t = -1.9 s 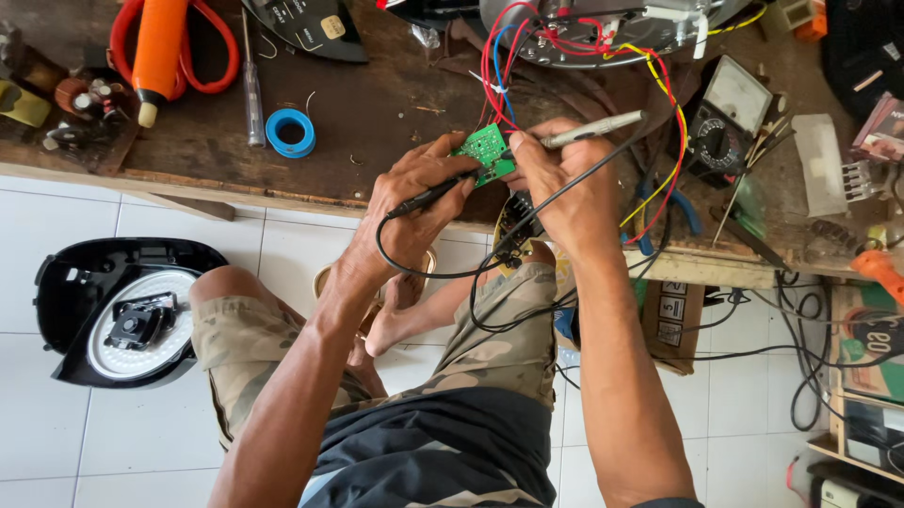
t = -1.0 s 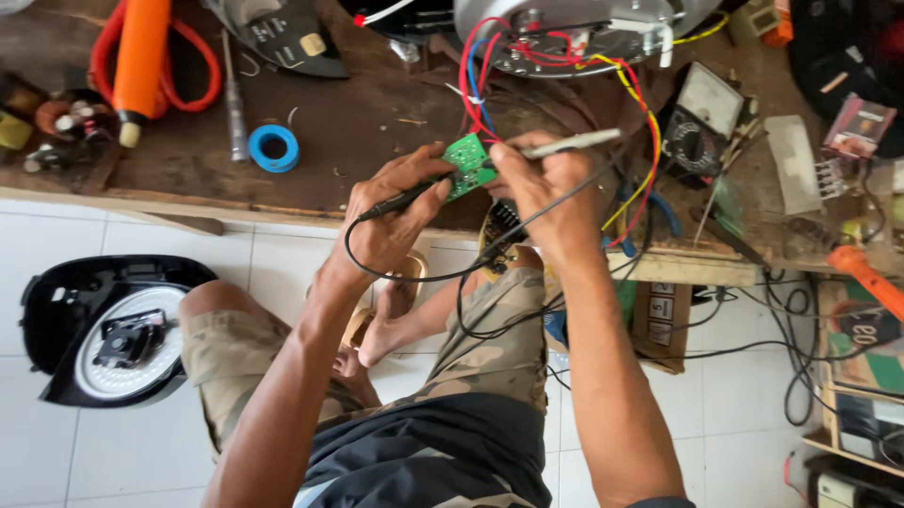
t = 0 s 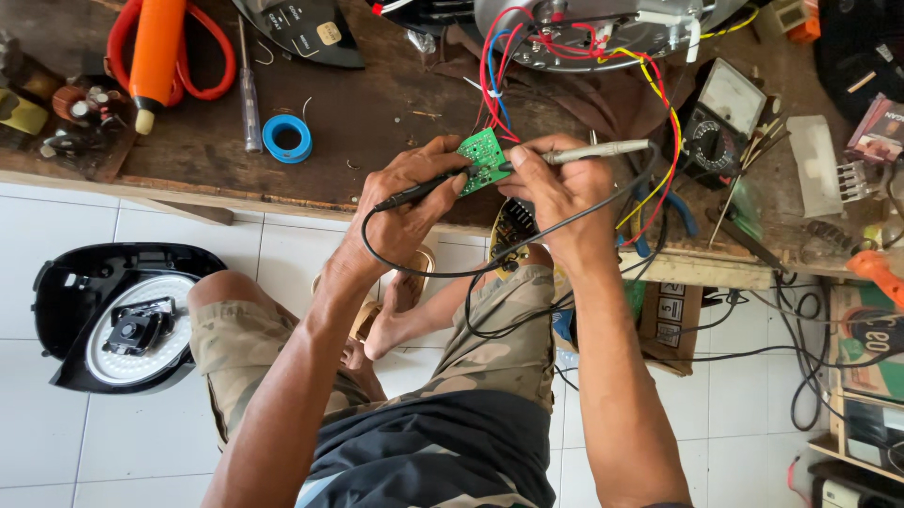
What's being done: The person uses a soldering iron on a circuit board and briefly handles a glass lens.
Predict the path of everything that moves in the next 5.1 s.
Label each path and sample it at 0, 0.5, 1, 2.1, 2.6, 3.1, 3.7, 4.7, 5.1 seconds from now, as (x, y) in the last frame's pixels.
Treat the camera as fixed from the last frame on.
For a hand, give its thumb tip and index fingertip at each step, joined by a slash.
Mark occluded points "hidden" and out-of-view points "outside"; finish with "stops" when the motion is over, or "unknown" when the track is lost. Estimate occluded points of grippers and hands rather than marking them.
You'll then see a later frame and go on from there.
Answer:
gray pen-shaped test probe: (585, 152) (579, 156) (582, 153) (592, 151) (584, 148) (572, 145) (553, 144) (570, 152) (554, 153)
right hand: (518, 149)/(514, 154) (518, 152)/(514, 154) (518, 150)/(514, 156) (531, 140)/(521, 144) (520, 141)/(516, 149) (511, 142)/(511, 149) (506, 145)/(505, 151) (503, 149)/(505, 151) (493, 152)/(498, 158)

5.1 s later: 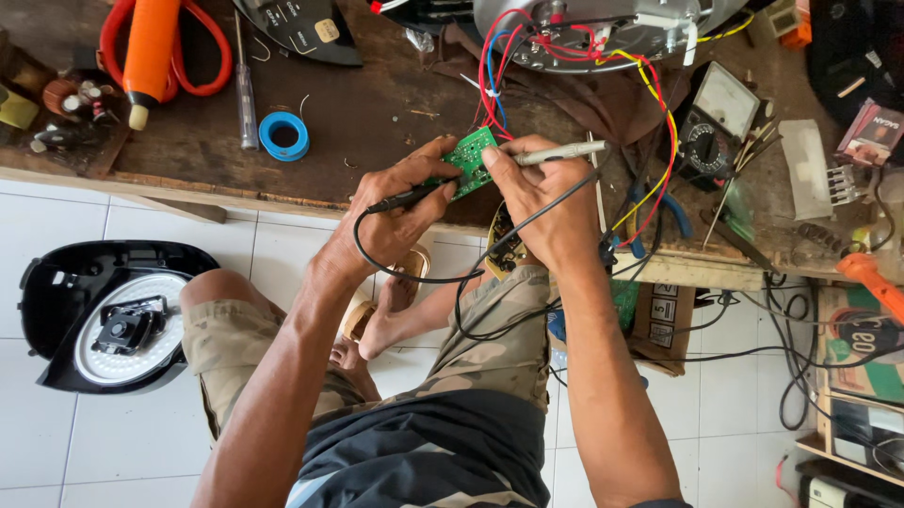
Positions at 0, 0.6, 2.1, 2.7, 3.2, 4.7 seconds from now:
gray pen-shaped test probe: (551, 154) (554, 147) (555, 145) (559, 145) (546, 143) (557, 171)
right hand: (489, 152)/(494, 158) (490, 149)/(493, 156) (490, 153)/(497, 159) (494, 151)/(499, 161) (487, 152)/(497, 157) (496, 173)/(499, 172)

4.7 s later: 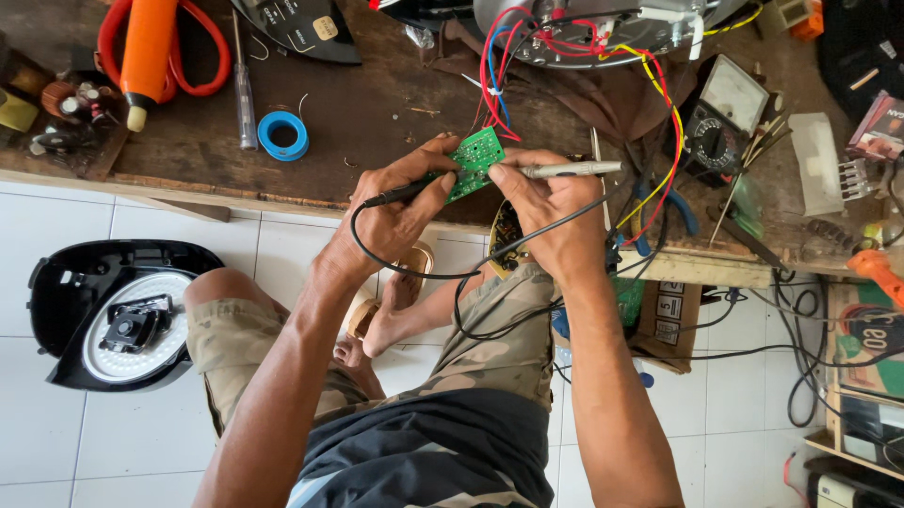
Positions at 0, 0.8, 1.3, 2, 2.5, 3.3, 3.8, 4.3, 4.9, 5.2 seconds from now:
gray pen-shaped test probe: (561, 169) (556, 174) (594, 189) (579, 213) (578, 212) (546, 207) (588, 209) (577, 188) (563, 178) (577, 182)
right hand: (498, 172)/(502, 170) (496, 168)/(501, 168) (533, 164)/(523, 155) (545, 168)/(544, 142) (544, 170)/(544, 141) (512, 180)/(519, 145) (540, 182)/(543, 160) (516, 167)/(517, 161) stops

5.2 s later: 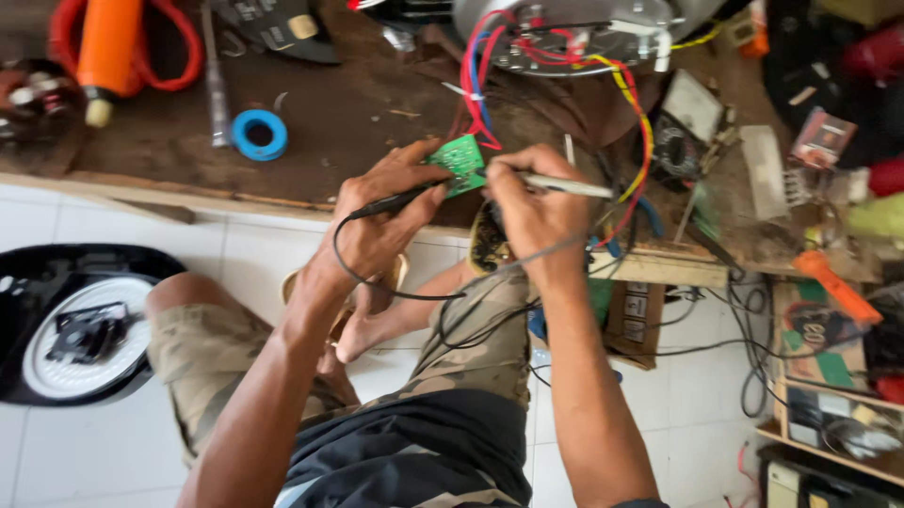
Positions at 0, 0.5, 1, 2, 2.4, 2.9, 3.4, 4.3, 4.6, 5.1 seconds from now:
gray pen-shaped test probe: (554, 183) (560, 199) (557, 200) (552, 200) (552, 200) (547, 201) (561, 204) (559, 203) stops
right hand: (498, 165)/(493, 160) (497, 184)/(497, 175) (500, 179)/(500, 172) stops

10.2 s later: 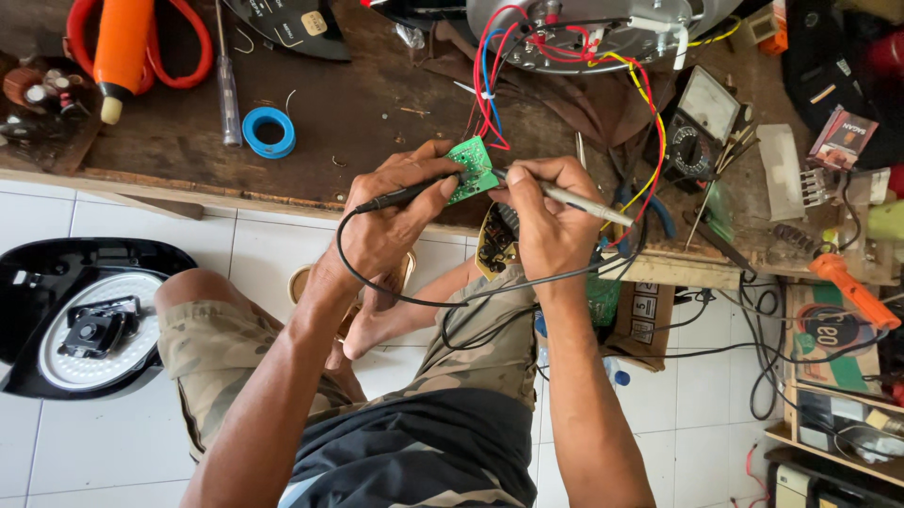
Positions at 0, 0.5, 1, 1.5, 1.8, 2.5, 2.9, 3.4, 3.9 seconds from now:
green circuit board: (469, 169) (470, 170) (470, 171) (471, 173) (469, 173) (463, 172) (456, 172) (444, 170) (447, 172)
black test probe: (400, 195) (407, 201) (408, 205) (409, 210) (410, 209) (394, 198) (380, 207) (440, 239) (449, 239)
gray pen-shaped test probe: (571, 199) (574, 193) (570, 192) (580, 162) (578, 149) (581, 173) (601, 217) (583, 183) (581, 168)
left hand: (454, 186)/(460, 165) (460, 192)/(467, 170) (457, 194)/(467, 173) (460, 193)/(471, 174) (460, 195)/(470, 176) (450, 185)/(454, 165) (428, 183)/(429, 155) (470, 216)/(464, 182) (477, 218)/(473, 191)
right hand: (516, 173)/(516, 174) (523, 169)/(520, 174) (521, 169)/(517, 172) (518, 159)/(516, 162) (518, 157)/(516, 158) (520, 156)/(520, 159) (550, 184)/(548, 175) (524, 172)/(522, 157) (520, 161)/(514, 158)

